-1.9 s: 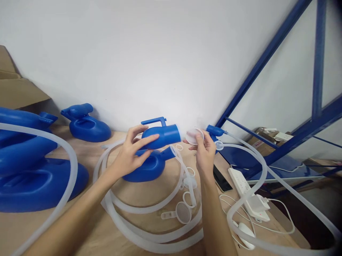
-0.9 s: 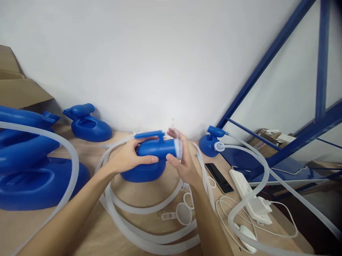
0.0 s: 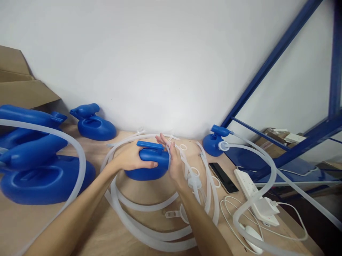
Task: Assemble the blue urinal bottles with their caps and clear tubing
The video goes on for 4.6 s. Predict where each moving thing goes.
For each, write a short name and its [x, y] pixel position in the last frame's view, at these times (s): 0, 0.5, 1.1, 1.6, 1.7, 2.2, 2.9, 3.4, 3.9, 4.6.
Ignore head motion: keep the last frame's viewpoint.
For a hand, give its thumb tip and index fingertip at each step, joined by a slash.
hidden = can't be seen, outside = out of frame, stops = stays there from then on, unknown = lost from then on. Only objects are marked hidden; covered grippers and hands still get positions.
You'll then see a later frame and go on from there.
blue urinal receiver cup with handle: [154, 156] [155, 154] [151, 151] [153, 148] [153, 148] [150, 149] [152, 149] [155, 151] [153, 153] [150, 153]
translucent white cap with strap: [170, 153] [170, 151] [166, 152] [169, 147] [169, 147] [170, 144] [173, 148] [174, 150] [171, 156] [168, 156]
left hand: [158, 163]/[161, 148] [160, 161]/[165, 145] [158, 155]/[159, 141] [161, 154]/[156, 141] [160, 154]/[156, 141] [157, 153]/[156, 137] [161, 154]/[161, 137] [163, 155]/[162, 137] [161, 158]/[165, 139] [157, 159]/[162, 142]
right hand: [174, 139]/[160, 132] [170, 131]/[159, 126] [174, 132]/[158, 131] [172, 141]/[161, 142] [171, 141]/[161, 143] [166, 143]/[163, 127] [165, 139]/[162, 137] [172, 137]/[165, 142] [165, 149]/[168, 145] [162, 147]/[164, 142]

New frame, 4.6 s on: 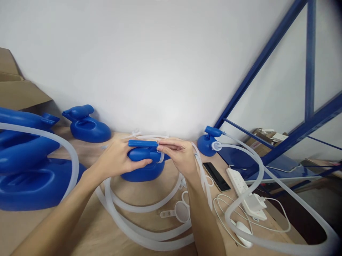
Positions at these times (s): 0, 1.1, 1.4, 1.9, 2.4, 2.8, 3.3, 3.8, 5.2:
blue urinal receiver cup with handle: [145, 154] [140, 143] [151, 149] [150, 144] [151, 143] [157, 138] [149, 140] stops
translucent white cap with strap: [161, 156] [156, 144] [169, 148] [171, 141] [170, 140] [168, 127] [154, 128] hidden hidden
clear tubing with connector cap: [129, 226] [129, 226] [129, 226] [129, 226] [129, 226] [129, 226] [129, 226] [129, 226] [121, 206]
left hand: [152, 159]/[156, 143] [147, 145]/[143, 138] [149, 139]/[148, 138] [157, 148]/[148, 136] [155, 146]/[146, 134] [155, 147]/[150, 140] [150, 141]/[145, 151] [149, 141]/[142, 153] [107, 121]/[110, 123]
right hand: [156, 148]/[158, 143] [168, 148]/[166, 138] [163, 155]/[161, 135] [157, 151]/[170, 122] [158, 144]/[170, 123] [177, 141]/[184, 116] [146, 161]/[153, 134] [147, 152]/[161, 135] [176, 143]/[173, 143]

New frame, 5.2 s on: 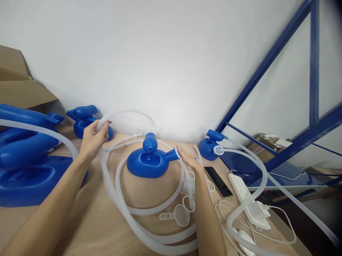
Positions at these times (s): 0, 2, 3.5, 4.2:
clear tubing with connector cap: [122, 208] [112, 201] [118, 199] [118, 199]
left hand: [111, 122]/[113, 124] [142, 167]/[151, 169] [142, 155]/[145, 145] [142, 156]/[145, 146]
right hand: [177, 146]/[175, 146] [193, 147]/[193, 158] [167, 157]/[174, 145] [167, 157]/[175, 142]

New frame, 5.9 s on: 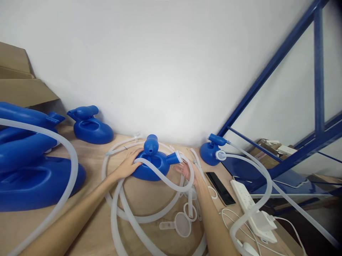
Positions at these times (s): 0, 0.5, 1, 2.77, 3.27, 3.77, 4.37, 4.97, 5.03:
blue urinal bottle: [151, 167] [151, 167] [150, 166] [158, 169] [155, 173] [153, 177] [153, 176] stops
clear tubing with connector cap: [114, 210] [113, 209] [113, 210] [114, 206] [109, 204] [101, 217] [102, 210] [99, 222] [97, 222]
left hand: [141, 160]/[144, 149] [143, 161]/[145, 149] [143, 160]/[145, 149] [152, 170]/[147, 154] [156, 148]/[158, 147] unknown

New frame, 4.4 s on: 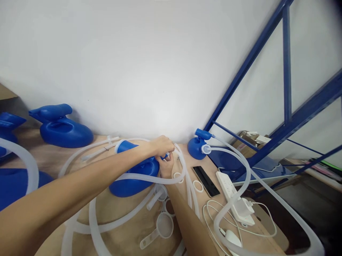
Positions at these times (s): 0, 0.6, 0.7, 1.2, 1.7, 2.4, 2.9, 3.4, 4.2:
blue urinal bottle: [136, 178] [136, 177] [136, 176] [136, 176] [137, 174] [131, 174] [131, 178] [131, 179] [122, 174]
clear tubing with connector cap: [72, 224] [68, 239] [65, 240] [104, 194] [113, 191] [95, 197] [97, 205] [97, 204] [110, 222]
left hand: [163, 153]/[165, 154] [163, 154]/[166, 150] [163, 155]/[166, 150] [163, 155]/[164, 150] [163, 153]/[164, 153] [161, 159]/[158, 151] [156, 157]/[160, 155] [154, 159]/[162, 150] [176, 152]/[175, 152]
right hand: [155, 155]/[164, 148] [158, 155]/[168, 150] [157, 156]/[168, 150] [157, 156]/[166, 150] [159, 156]/[166, 151] [158, 158]/[162, 148] [160, 151]/[157, 148] [167, 150]/[166, 145] [177, 148]/[173, 141]

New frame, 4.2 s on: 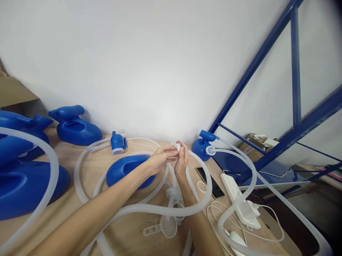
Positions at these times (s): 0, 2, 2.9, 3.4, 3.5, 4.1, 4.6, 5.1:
blue urinal bottle: [130, 171] [136, 174] [136, 175] [134, 176] [135, 176] [132, 176] stops
clear tubing with connector cap: [120, 212] [110, 196] [107, 202] [107, 203] [106, 203] [98, 198] [86, 230] [91, 230]
left hand: [180, 151]/[179, 151] [168, 157]/[168, 154] [165, 163]/[167, 157] [165, 162]/[170, 162] [165, 162]/[170, 161] [138, 177]/[141, 158] [139, 177]/[141, 157] [139, 177]/[141, 156]
right hand: [182, 147]/[178, 141] [167, 151]/[163, 149] [166, 152]/[163, 150] unknown

